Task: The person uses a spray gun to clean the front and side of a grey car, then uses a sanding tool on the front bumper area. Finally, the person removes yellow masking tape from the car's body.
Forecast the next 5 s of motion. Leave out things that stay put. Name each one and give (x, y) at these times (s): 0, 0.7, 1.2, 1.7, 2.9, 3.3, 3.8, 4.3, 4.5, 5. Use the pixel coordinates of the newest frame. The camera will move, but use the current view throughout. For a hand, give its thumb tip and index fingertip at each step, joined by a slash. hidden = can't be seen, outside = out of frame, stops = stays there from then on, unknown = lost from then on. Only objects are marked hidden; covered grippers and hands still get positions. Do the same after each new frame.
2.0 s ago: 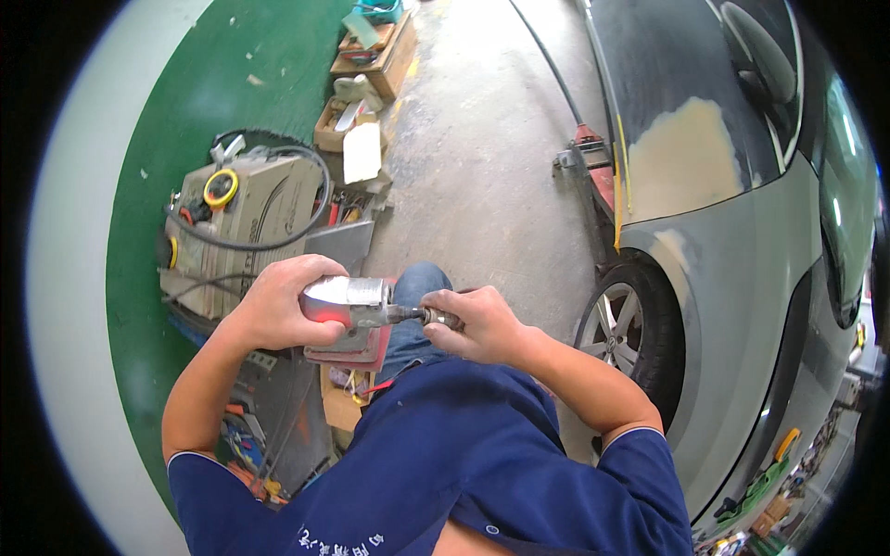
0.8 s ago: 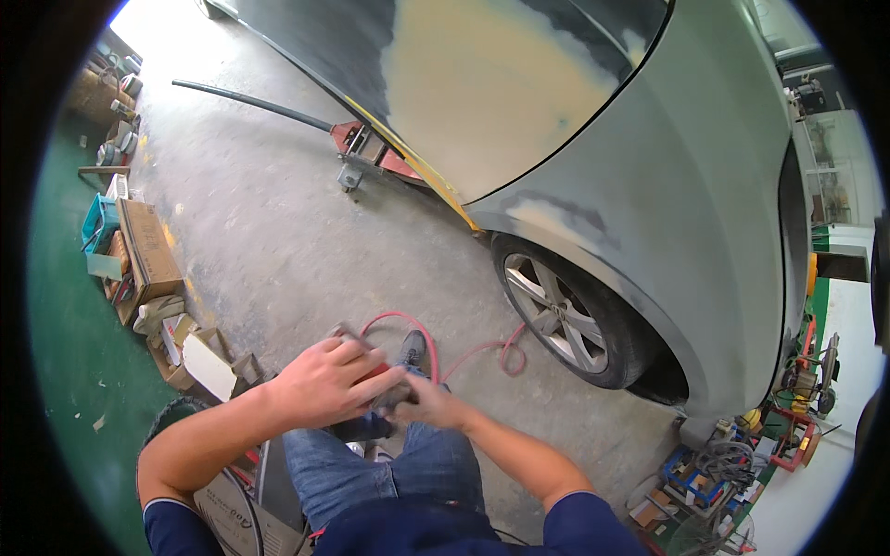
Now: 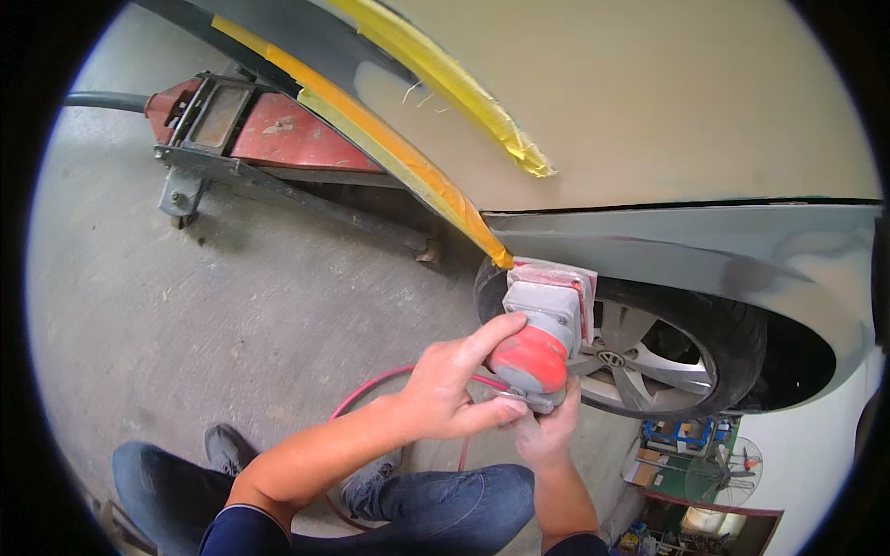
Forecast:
red and grey pneumatic sander: (540, 331) (512, 286) (521, 287) (601, 375) (563, 388) (562, 395) (514, 325) (491, 279) (503, 279) (501, 280)
grey sandpaper sheet: hidden hidden hidden (585, 328) (567, 369) (549, 365) hidden hidden hidden hidden
red air hose: (382, 378) (359, 366) (361, 359) (408, 358) (477, 459) (452, 472) (348, 392) (427, 363) stops
left hand: (522, 410)/(515, 309) (486, 337)/(474, 264) (494, 346)/(488, 266) (560, 483)/(591, 407) (491, 395)/(488, 382) (498, 375)/(487, 355) (513, 394)/(499, 306) (447, 313)/(462, 261) (451, 315)/(476, 261) (448, 314)/(473, 263)
right hand: (499, 406)/(538, 361) (485, 357)/(527, 331) (486, 358)/(535, 331) (555, 398)/(633, 382) (630, 367)/(599, 331) (607, 369)/(572, 332) (479, 388)/(568, 336) (465, 346)/(494, 306) (466, 347)/(501, 313) (461, 349)/(496, 318)

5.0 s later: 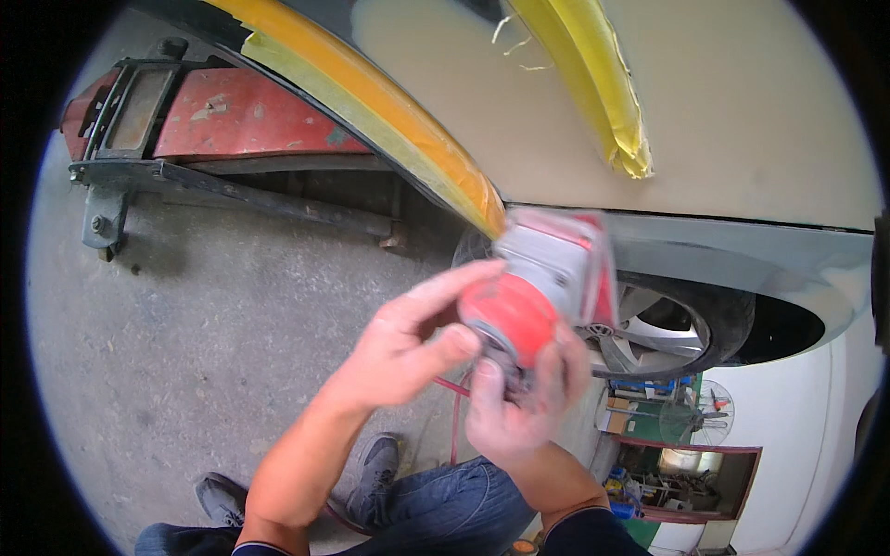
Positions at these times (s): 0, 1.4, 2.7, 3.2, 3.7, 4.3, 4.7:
red and grey pneumatic sander: (535, 285) (632, 294) (741, 319) (678, 306) (535, 280) (701, 318) (736, 308)
red air hose: (453, 389) (384, 388) (444, 373) (417, 383) (404, 401) (565, 439) (627, 500)
left hand: (483, 339)/(492, 264) (593, 383)/(586, 298) (680, 411)/(732, 342) (640, 384)/(647, 311) (510, 348)/(483, 287) (677, 412)/(701, 335) (694, 396)/(706, 293)
right hand: (484, 366)/(545, 337) (577, 370)/(656, 335) (724, 411)/(760, 364) (616, 363)/(699, 335) (526, 345)/(555, 327) (635, 395)/(737, 370) (679, 406)/(768, 347)

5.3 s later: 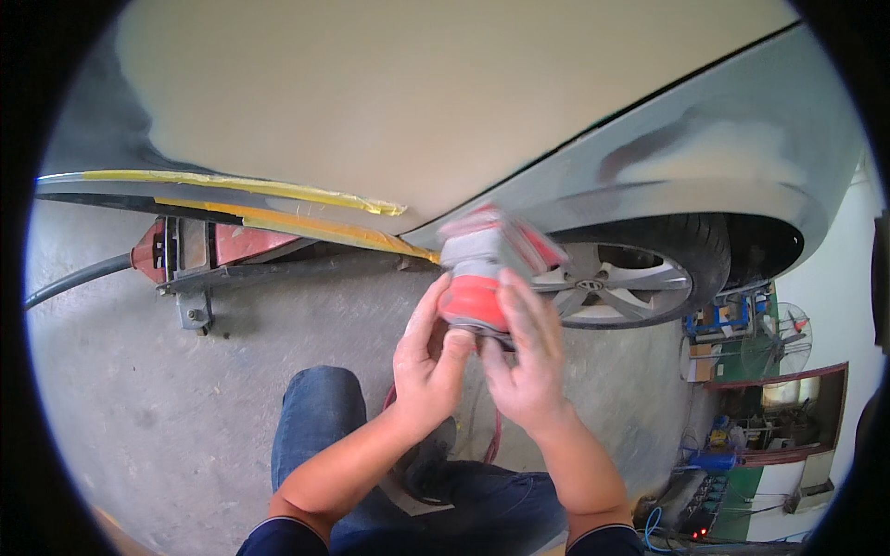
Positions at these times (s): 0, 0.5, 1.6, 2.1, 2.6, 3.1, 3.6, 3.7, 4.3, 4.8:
red and grey pneumatic sander: (487, 271) (549, 374) (599, 387) (606, 467) (628, 490) outside (771, 549) (768, 545) (751, 547) outside
grey sandpaper sheet: hidden hidden (521, 402) (549, 479) (574, 502) (727, 550) (763, 526) (760, 519) (737, 533) hidden
red air hose: (495, 434) (433, 376) (499, 472) (546, 504) (540, 522) outside hidden (766, 555) (765, 483) (671, 527)
left hand: (465, 328)/(441, 274) (514, 434)/(511, 393) (501, 403)/(503, 405) (553, 475)/(539, 470) (583, 499)/(569, 492) (738, 540)/(731, 547) (783, 509)/(768, 520) (770, 532)/(751, 540) (741, 540)/(728, 536) (702, 491)/(693, 488)
right hand: (490, 336)/(504, 280) (522, 409)/(581, 370) (588, 390)/(576, 380) (588, 456)/(581, 454) (618, 488)/(597, 476) outside/(701, 546) outside/(750, 538) (746, 554)/(744, 535) outside/(722, 553) outside

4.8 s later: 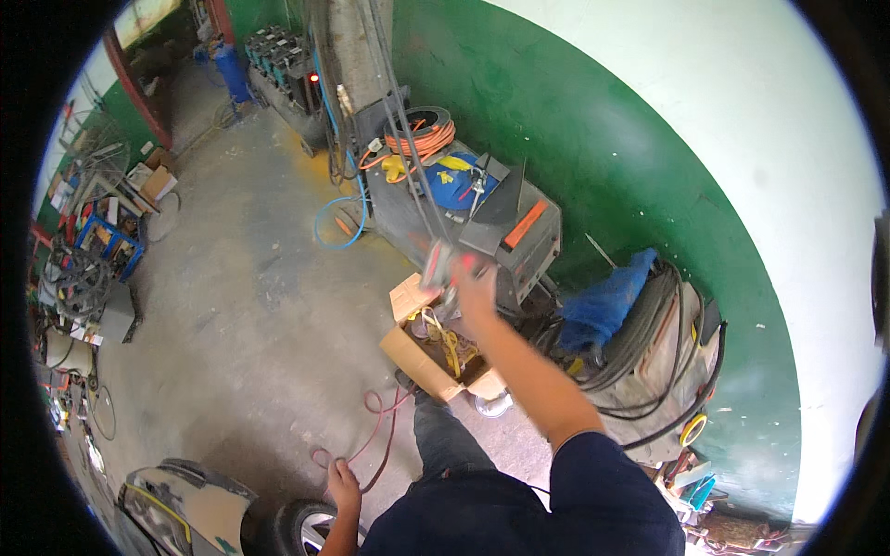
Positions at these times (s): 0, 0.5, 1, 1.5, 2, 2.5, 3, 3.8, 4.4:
red and grey pneumatic sander: (451, 268) (512, 193) (508, 190) (500, 190) (500, 190) (500, 190) (500, 190) hidden hidden
red air hose: (384, 448) (379, 411) (375, 404) (370, 403) (372, 414) (371, 440) (356, 525) outside outside
air blow gun with red trigger: (476, 188) (476, 188) (475, 192) (475, 196) (482, 139) (420, 249) (409, 505) outside outside
left hand: (343, 462)/(348, 467) (329, 440)/(337, 445) (331, 438)/(340, 446) (344, 448)/(353, 455) (348, 452)/(359, 463) (368, 464)/(363, 461) (419, 495)/(394, 486) outside outside
right hand: (455, 261)/(475, 260) (501, 190)/(532, 187) (471, 184)/(476, 186) (485, 179)/(494, 175) (493, 133)/(492, 131) (420, 195)/(417, 197) (362, 475)/(368, 480) outside unknown

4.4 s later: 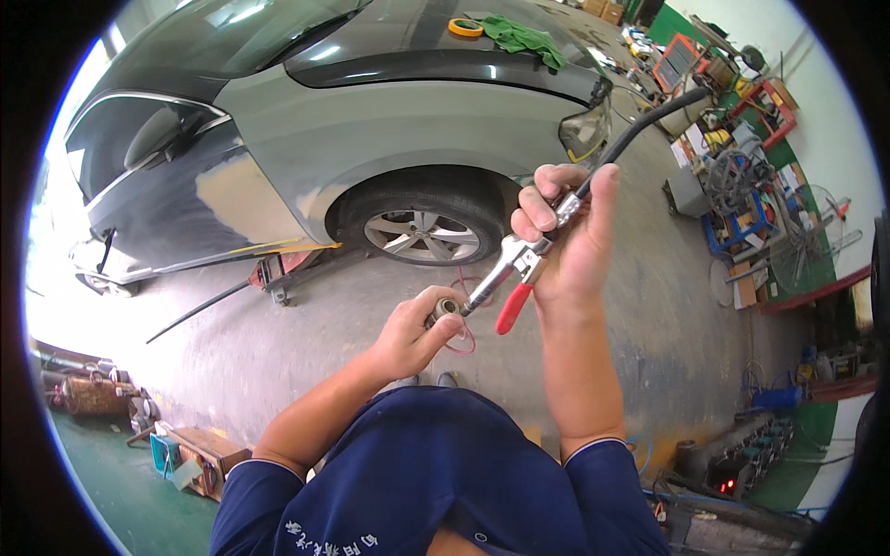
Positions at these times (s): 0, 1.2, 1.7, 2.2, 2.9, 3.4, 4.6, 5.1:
red air hose: (463, 338) (471, 371) (489, 359) (500, 365) (429, 352) (367, 320) (346, 277) (382, 286)
air blow gun with red trigger: (542, 239) (497, 239) (531, 271) (456, 274) (370, 285) (319, 291) (319, 288) (357, 299)
left hand: (460, 320)/(459, 300) (475, 304)/(469, 299) (464, 336)/(458, 317) (352, 392)/(352, 391) (294, 436)/(299, 436) (238, 421)/(244, 423) (233, 259)/(229, 259) (235, 250)/(231, 250)
right hand: (623, 173)/(560, 181) (478, 269)/(469, 265) (522, 277)/(515, 286) (462, 286)/(464, 302) (372, 295)/(384, 300) (324, 293)/(337, 295) (326, 300)/(327, 288) (363, 309)/(366, 295)

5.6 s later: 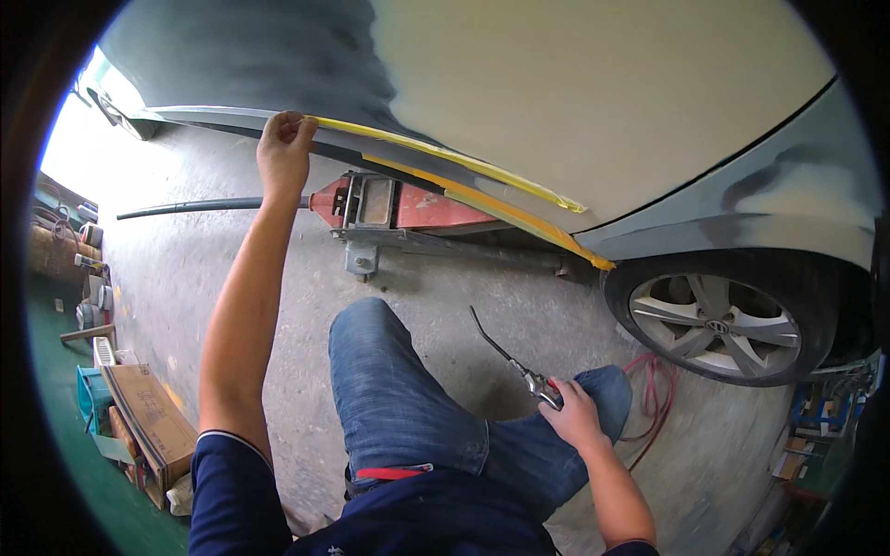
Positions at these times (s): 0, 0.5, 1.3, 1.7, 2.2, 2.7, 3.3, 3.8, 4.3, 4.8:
red air hose: (656, 410) (656, 415) (644, 398) (636, 391) (580, 433) stops
air blow gun with red trigger: (538, 385) (539, 390) (536, 389) (512, 365) (537, 375) stops
yellow masking tape strip: (452, 154) (454, 156) (433, 148) (552, 262) (574, 339) (576, 384) (553, 372) stops
left hand: (311, 118)/(306, 118) (298, 118)/(292, 116) (403, 201)/(408, 204) (579, 419)/(568, 408) (553, 511)/(551, 498) (421, 185)/(405, 185) (422, 154)/(402, 141) (426, 146)/(408, 139) stops
right hand: (543, 405)/(553, 378) (544, 408)/(555, 382) (544, 409)/(556, 383) (545, 399)/(545, 375) (589, 319)/(551, 317) (639, 338)/(627, 335) (594, 338)/(587, 343) (586, 338)/(582, 344) (580, 337)/(576, 342) (576, 337)/(572, 342)

